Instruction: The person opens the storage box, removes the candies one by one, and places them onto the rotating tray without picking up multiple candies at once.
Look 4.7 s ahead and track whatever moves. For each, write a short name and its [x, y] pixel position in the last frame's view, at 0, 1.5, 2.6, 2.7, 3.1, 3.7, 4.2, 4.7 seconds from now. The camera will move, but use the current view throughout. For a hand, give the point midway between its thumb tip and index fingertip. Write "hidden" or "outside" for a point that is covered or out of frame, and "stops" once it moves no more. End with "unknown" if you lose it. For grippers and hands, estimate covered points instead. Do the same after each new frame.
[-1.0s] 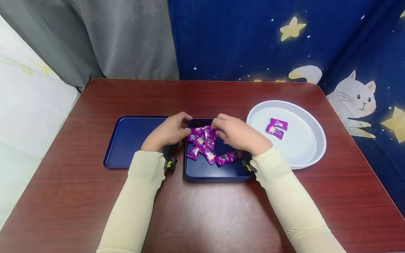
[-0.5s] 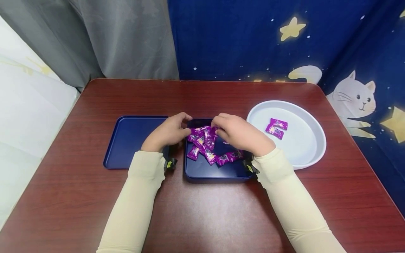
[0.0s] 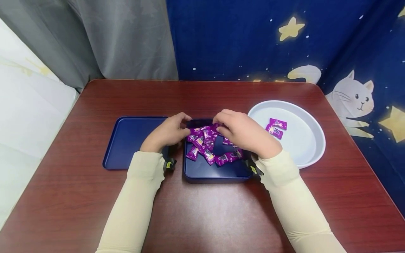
purple wrapped candy: [216, 128] [253, 117] [272, 124] [272, 124] [273, 124] [275, 123] stops
right hand: [212, 128] [251, 116] [270, 123] [271, 123] [271, 123] [272, 122] [272, 120] [263, 118]

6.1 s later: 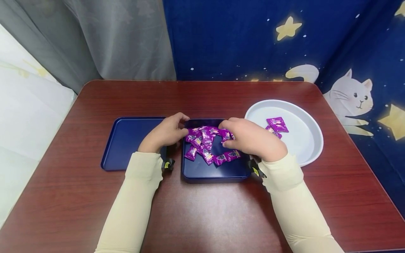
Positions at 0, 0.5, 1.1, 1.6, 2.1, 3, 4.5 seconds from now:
purple wrapped candy: [232, 155] [232, 155] hidden hidden hidden [223, 150] [220, 142]
right hand: [218, 138] [211, 148] [214, 154] [216, 155] [215, 151] [222, 152] [215, 144]

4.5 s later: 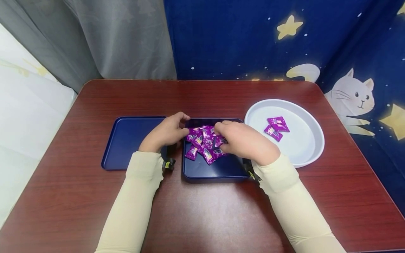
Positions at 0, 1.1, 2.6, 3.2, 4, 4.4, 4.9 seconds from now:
purple wrapped candy: [220, 141] [238, 129] [288, 129] [288, 135] stops
right hand: [215, 144] [233, 131] [282, 125] [281, 131] [280, 130] [277, 125] [269, 122]

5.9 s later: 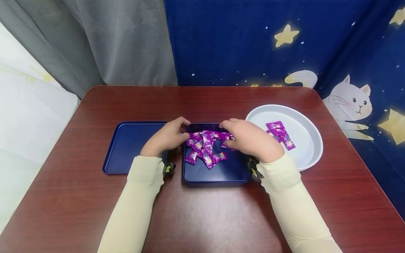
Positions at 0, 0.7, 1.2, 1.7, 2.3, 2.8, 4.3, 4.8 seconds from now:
purple wrapped candy: [220, 157] [220, 157] [214, 155] [214, 151] [216, 144] [220, 141] [254, 124] [268, 121]
right hand: [219, 136] [208, 155] [209, 159] [213, 152] [213, 144] [216, 142] [250, 127] [264, 122]

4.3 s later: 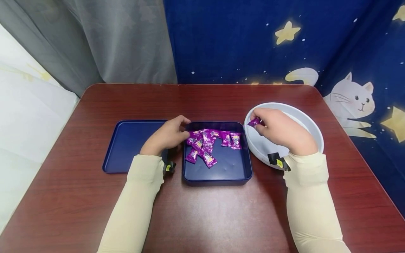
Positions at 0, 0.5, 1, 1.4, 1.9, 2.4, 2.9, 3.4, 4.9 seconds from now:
purple wrapped candy: [255, 122] [269, 120] [274, 124] [275, 127] [278, 127] [279, 128] stops
right hand: [251, 125] [265, 121] [271, 124] [271, 128] [272, 127] [273, 124] [275, 122] [271, 120] [211, 137]

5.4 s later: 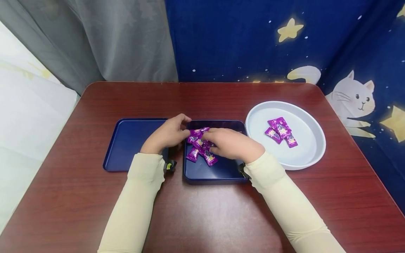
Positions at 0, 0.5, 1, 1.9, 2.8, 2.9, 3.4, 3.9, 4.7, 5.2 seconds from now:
purple wrapped candy: [210, 159] [210, 159] [213, 161] [209, 148] [214, 142] [214, 142] [215, 140] [219, 135] [235, 130] [245, 128]
right hand: [202, 146] [201, 158] [206, 161] [204, 152] [210, 142] [211, 142] [212, 140] [213, 135] [231, 131] [241, 129]

